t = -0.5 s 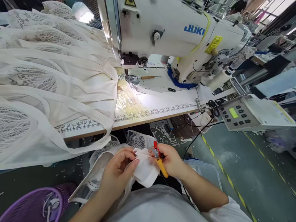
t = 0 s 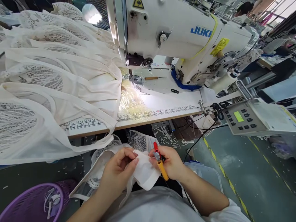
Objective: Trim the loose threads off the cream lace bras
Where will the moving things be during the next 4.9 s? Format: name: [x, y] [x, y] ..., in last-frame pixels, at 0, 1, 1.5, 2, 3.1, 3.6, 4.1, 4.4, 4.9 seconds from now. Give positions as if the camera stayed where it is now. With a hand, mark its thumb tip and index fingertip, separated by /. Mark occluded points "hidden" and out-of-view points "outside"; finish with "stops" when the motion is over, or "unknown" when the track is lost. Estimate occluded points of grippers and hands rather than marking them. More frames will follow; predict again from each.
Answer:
red and orange scissors: [159, 160] [163, 158] [169, 156] [155, 157] [151, 158] [165, 153] [171, 154] [166, 155] [165, 154]
cream lace bra: [129, 176] [132, 171] [135, 172] [134, 173] [121, 187] [121, 192] stops
left hand: [139, 160]/[135, 160] [136, 158]/[136, 165] [133, 158]/[130, 164] unknown
right hand: [148, 160]/[152, 162] [153, 162]/[158, 160] [157, 159]/[165, 158] [157, 160]/[159, 158] [133, 163]/[140, 159] [156, 174]/[157, 155] [171, 174]/[178, 157] [165, 175]/[174, 157] [161, 176]/[173, 158]

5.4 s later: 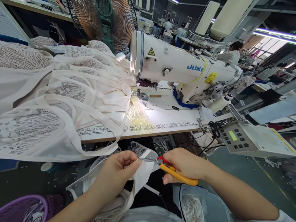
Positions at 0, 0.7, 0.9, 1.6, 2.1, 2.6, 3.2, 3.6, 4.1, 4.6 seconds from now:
red and orange scissors: [165, 165] [162, 164] [155, 164] [166, 162] [178, 172] [133, 148] [107, 156] [113, 153] [117, 153] [121, 150]
cream lace bra: [126, 191] [130, 189] [125, 196] [127, 188] [121, 192] [106, 166] [94, 161] [101, 156] [104, 154] [108, 151]
left hand: [144, 160]/[139, 169] [141, 163]/[136, 165] [138, 166]/[131, 169] [116, 171]/[113, 156] [139, 168]/[142, 164] [104, 142]/[111, 141] [97, 140]/[102, 142] [97, 140]/[108, 137] [97, 141]/[112, 137] [95, 140]/[111, 135]
right hand: [160, 187]/[173, 171] [147, 170]/[150, 164] [141, 169]/[146, 167] [160, 160]/[166, 164] [156, 169]/[164, 172] [133, 149]/[133, 148] [115, 146]/[110, 146] [118, 145]/[116, 143] [123, 146]/[118, 141] [126, 144]/[122, 138]

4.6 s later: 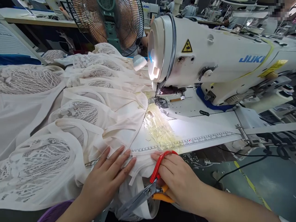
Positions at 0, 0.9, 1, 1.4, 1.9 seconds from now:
red and orange scissors: [154, 187] [156, 182] [156, 184] [155, 182] [155, 179]
cream lace bra: [137, 188] [140, 180] [138, 183] [139, 179] [142, 170]
right hand: [158, 178]/[150, 165] [161, 171]/[153, 158] [161, 172]/[152, 160] [159, 170]/[152, 158] [161, 168]/[154, 160]

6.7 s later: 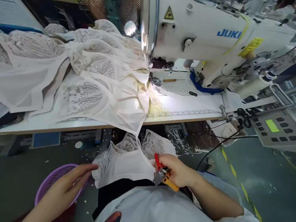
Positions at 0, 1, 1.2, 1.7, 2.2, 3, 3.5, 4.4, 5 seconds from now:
red and orange scissors: [162, 175] [152, 157] [153, 156] [153, 147] [167, 157] [170, 156] [168, 158] [169, 161] [166, 163]
cream lace bra: [121, 163] [110, 175] [111, 173] [116, 170] [140, 156] [137, 157] [136, 158] [138, 163] [139, 164]
left hand: [94, 167]/[100, 165] [129, 161]/[133, 168] [130, 161]/[134, 168] [131, 157]/[135, 164] [142, 152]/[143, 153] [141, 152]/[138, 153] [140, 152]/[138, 156] [136, 157]/[133, 155] [133, 156]/[132, 143]
right hand: [159, 178]/[161, 176] [146, 175]/[158, 160] [147, 174]/[159, 160] [145, 162]/[150, 155] [159, 160]/[165, 157] [158, 155]/[166, 157] [158, 158]/[163, 158] [157, 164]/[165, 163] [156, 165]/[168, 165]

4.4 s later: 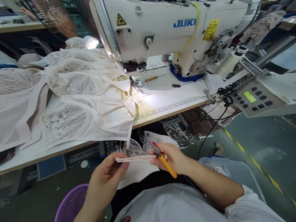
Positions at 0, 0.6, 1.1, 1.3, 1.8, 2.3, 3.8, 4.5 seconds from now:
red and orange scissors: [161, 158] [159, 160] [151, 162] [154, 156] [161, 157] [162, 158] [186, 148] [186, 142]
cream lace bra: [132, 168] [134, 168] [138, 168] [135, 168] [121, 180] [126, 177] [134, 160] [134, 160]
left hand: [128, 162]/[126, 161] [127, 162]/[123, 150] [145, 163]/[147, 157] [143, 158]/[142, 165] [121, 166]/[121, 170] [123, 165]/[121, 166] [160, 142]/[160, 149] [159, 142]/[159, 148]
right hand: [149, 163]/[159, 160] [150, 165]/[162, 162] [150, 169]/[155, 164] [144, 161]/[149, 158] [131, 183]/[134, 162] [138, 164]/[143, 167] [184, 167]/[195, 153] [177, 150]/[194, 148]

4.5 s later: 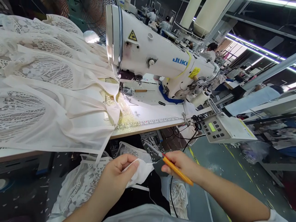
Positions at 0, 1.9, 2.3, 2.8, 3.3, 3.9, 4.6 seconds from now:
red and orange scissors: [166, 162] [201, 144] [164, 147] [124, 137] [143, 192] [141, 172] [135, 173]
cream lace bra: [102, 182] [84, 191] [107, 180] stops
cream lace bra: [32, 114] [32, 114] [32, 114] [27, 141] [76, 198] [74, 210] [69, 216]
right hand: [157, 171]/[173, 168] [183, 144]/[187, 147] [154, 145]/[157, 145] [110, 144]/[117, 142] [128, 208]/[135, 202] [136, 197]/[144, 182] [127, 196]/[142, 174]

